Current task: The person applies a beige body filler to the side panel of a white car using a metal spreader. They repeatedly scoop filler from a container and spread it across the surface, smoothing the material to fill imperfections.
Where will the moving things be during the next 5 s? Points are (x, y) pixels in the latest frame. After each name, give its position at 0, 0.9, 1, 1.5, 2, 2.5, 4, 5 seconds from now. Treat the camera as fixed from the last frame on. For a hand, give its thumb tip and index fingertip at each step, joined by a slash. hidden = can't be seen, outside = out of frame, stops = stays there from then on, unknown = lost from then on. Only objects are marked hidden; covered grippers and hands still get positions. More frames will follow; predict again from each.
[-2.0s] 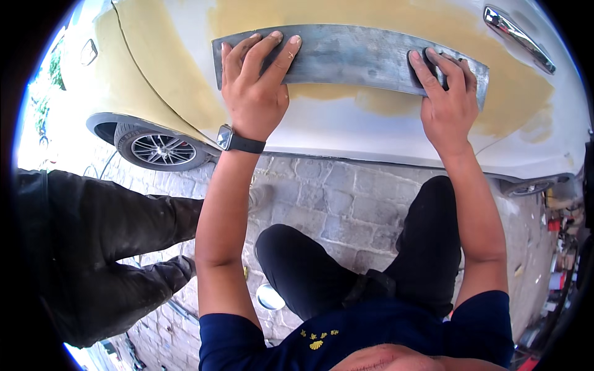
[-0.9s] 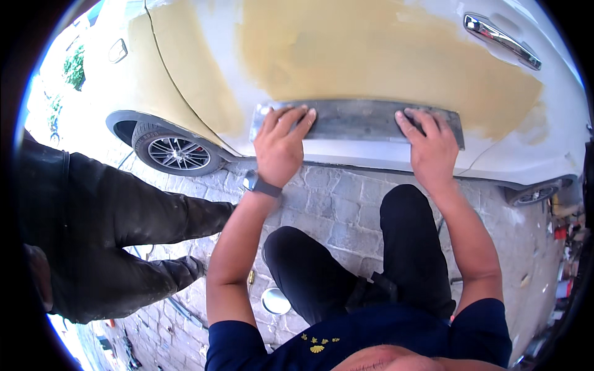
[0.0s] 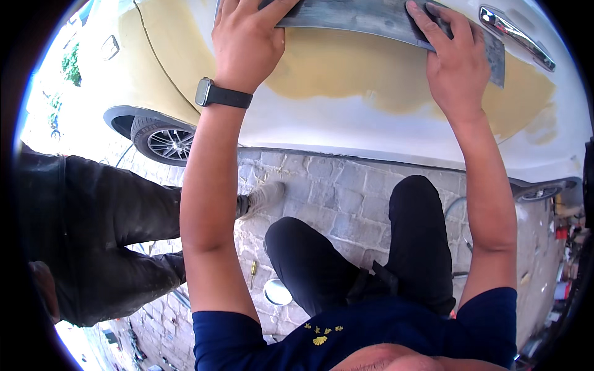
long flexible metal spreader: (362, 14) (336, 82) (335, 84) (352, 131) (375, 11) (401, 15) (356, 117) (493, 121)
left hand: (271, 20)/outside (272, 98)/(292, 71) (274, 101)/(293, 74) (295, 142)/(310, 124) (282, 10)/outside (274, 14)/outside (294, 131)/(311, 108) (428, 112)/(452, 97)
right hand: (440, 45)/(416, 8) (397, 93)/(375, 77) (396, 95)/(374, 80) (394, 136)/(375, 123) (456, 58)/(430, 19) (454, 50)/(429, 13) (397, 124)/(385, 112) (516, 140)/(514, 124)

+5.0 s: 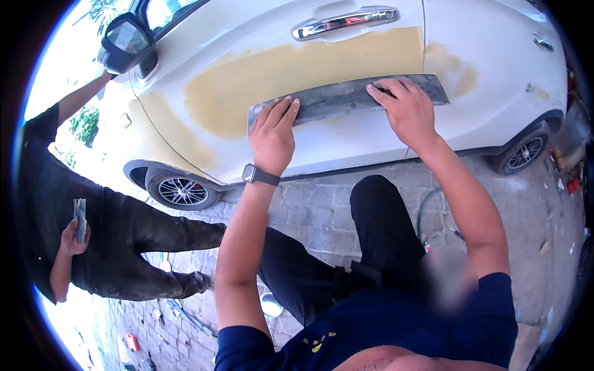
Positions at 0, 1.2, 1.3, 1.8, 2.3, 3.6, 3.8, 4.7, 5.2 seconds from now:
long flexible metal spreader: (345, 99) (336, 54) (334, 55) (329, 54) (336, 71) (360, 163) (360, 181) (519, 178) (456, 198)
left hand: (285, 120)/(297, 103) (285, 78)/(303, 53) (286, 77)/(304, 52) (289, 69)/(301, 52) (290, 96)/(306, 72) (322, 180)/(332, 167) (327, 200)/(338, 185) (409, 289)/(428, 279) (415, 219)/(410, 194)
right hand: (389, 101)/(372, 89) (385, 55)/(362, 43) (388, 56)/(363, 42) (388, 56)/(362, 42) (385, 70)/(362, 58) (406, 160)/(394, 154) (422, 175)/(410, 169) (517, 187)/(522, 177) (471, 210)/(469, 199)

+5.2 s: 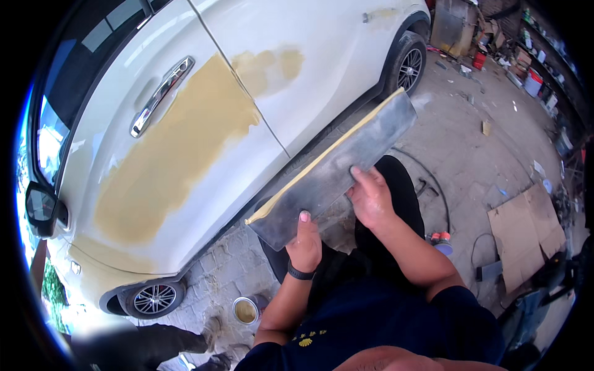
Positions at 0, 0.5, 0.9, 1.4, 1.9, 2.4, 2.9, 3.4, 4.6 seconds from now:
long flexible metal spreader: (332, 170) (240, 262) (198, 330) (208, 340) (204, 350) outside outside (208, 360) (193, 341)
small square metal scraper: hidden hidden hidden hidden hidden outside (158, 352) (142, 289) (183, 265)
small metal plate with filler: hidden hidden hidden hidden hidden (158, 349) (155, 330) (128, 261) (165, 270)
left hand: (303, 215)/(289, 196) (256, 262)/(249, 248) (215, 337)/(213, 330) (220, 352)/(221, 343) (222, 356)/(223, 350) outside/(246, 368) (240, 363)/(241, 360) (230, 363)/(230, 356) (211, 296)/(205, 291)
right hand: (355, 169)/(349, 160) (314, 206)/(308, 209) (313, 174)/(326, 186) (275, 183)/(269, 192) (212, 214)/(208, 222) (148, 328)/(158, 343) (178, 364)/(164, 351) (153, 266)/(150, 265) (169, 257)/(167, 250)

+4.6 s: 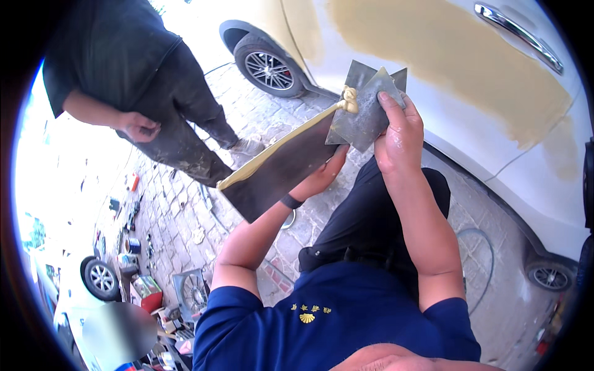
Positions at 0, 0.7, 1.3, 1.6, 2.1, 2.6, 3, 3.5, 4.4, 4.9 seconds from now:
long flexible metal spreader: (286, 162) (236, 123) (160, 122) (154, 125) (149, 91) (149, 91) (149, 91) hidden hidden hidden
small square metal scraper: (373, 111) (400, 109) (464, 149) (476, 155) (455, 149) (473, 157) (493, 173) (516, 192) (567, 135) (512, 170)
small metal plate with filler: (353, 88) (385, 89) (454, 135) (466, 138) (440, 134) (459, 138) (470, 155) (468, 174) (454, 172) (453, 170)
left hand: (342, 153)/(343, 141) (240, 133)/(239, 125) (160, 132)/(167, 122) (152, 135)/(160, 128) (267, 170)/(270, 147) (433, 157)/(445, 163) (457, 154)/(457, 156) (456, 152)/(444, 162) (441, 150)/(446, 157) (439, 147)/(446, 153)
right hand: (381, 93)/(379, 84) (422, 99)/(416, 87) (478, 148)/(474, 137) (484, 153)/(480, 141) (465, 149)/(462, 131) (479, 162)/(476, 149) (498, 175)/(498, 168) (511, 196)/(513, 184) (575, 122)/(576, 128) (512, 172)/(512, 176)

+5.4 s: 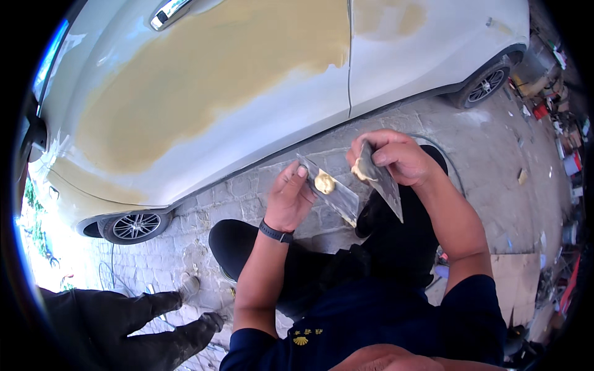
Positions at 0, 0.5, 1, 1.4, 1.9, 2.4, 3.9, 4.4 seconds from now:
small square metal scraper: (381, 181) (371, 71) (296, 101) (343, 120) outside (221, 80) (155, 63) (115, 86)
small metal plate with filler: (328, 189) (281, 172) (265, 169) (266, 164) (277, 167) (239, 171) (223, 174) (230, 173)
left hand: (300, 165)/(313, 165) (251, 167)/(257, 154) (238, 168)/(245, 153) (237, 166)/(246, 152) (246, 168)/(257, 157) (212, 180)/(218, 165) (202, 189)/(209, 175) (208, 185)/(216, 171)
right hand: (372, 167)/(353, 169) (370, 75)/(371, 63) (303, 108)/(300, 95) (345, 106)/(336, 102) outside (224, 72)/(224, 75) (161, 61)/(153, 55) (128, 73)/(114, 78)

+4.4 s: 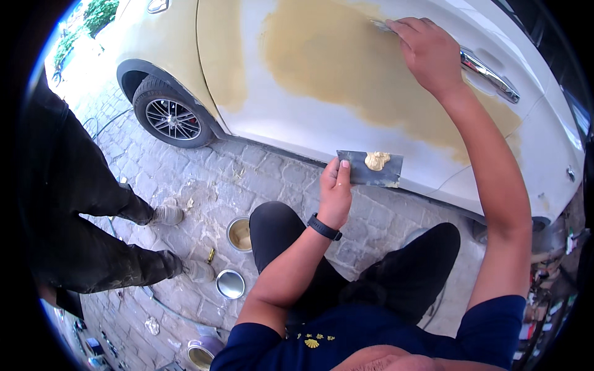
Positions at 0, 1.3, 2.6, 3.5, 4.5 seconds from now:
small square metal scraper: (385, 27) (433, 53) (437, 95) (263, 32) (460, 231)
small metal plate with filler: (370, 169) (313, 177) (289, 188) (243, 193) (430, 218)
left hand: (344, 161)/(354, 156) (286, 178)/(297, 174) (258, 197)/(268, 184) (213, 208)/(219, 196) (417, 214)/(413, 225)
right hand: (407, 39)/(394, 24) (425, 65)/(436, 50) (429, 107)/(427, 95) (262, 48)/(262, 34) (453, 247)/(459, 235)

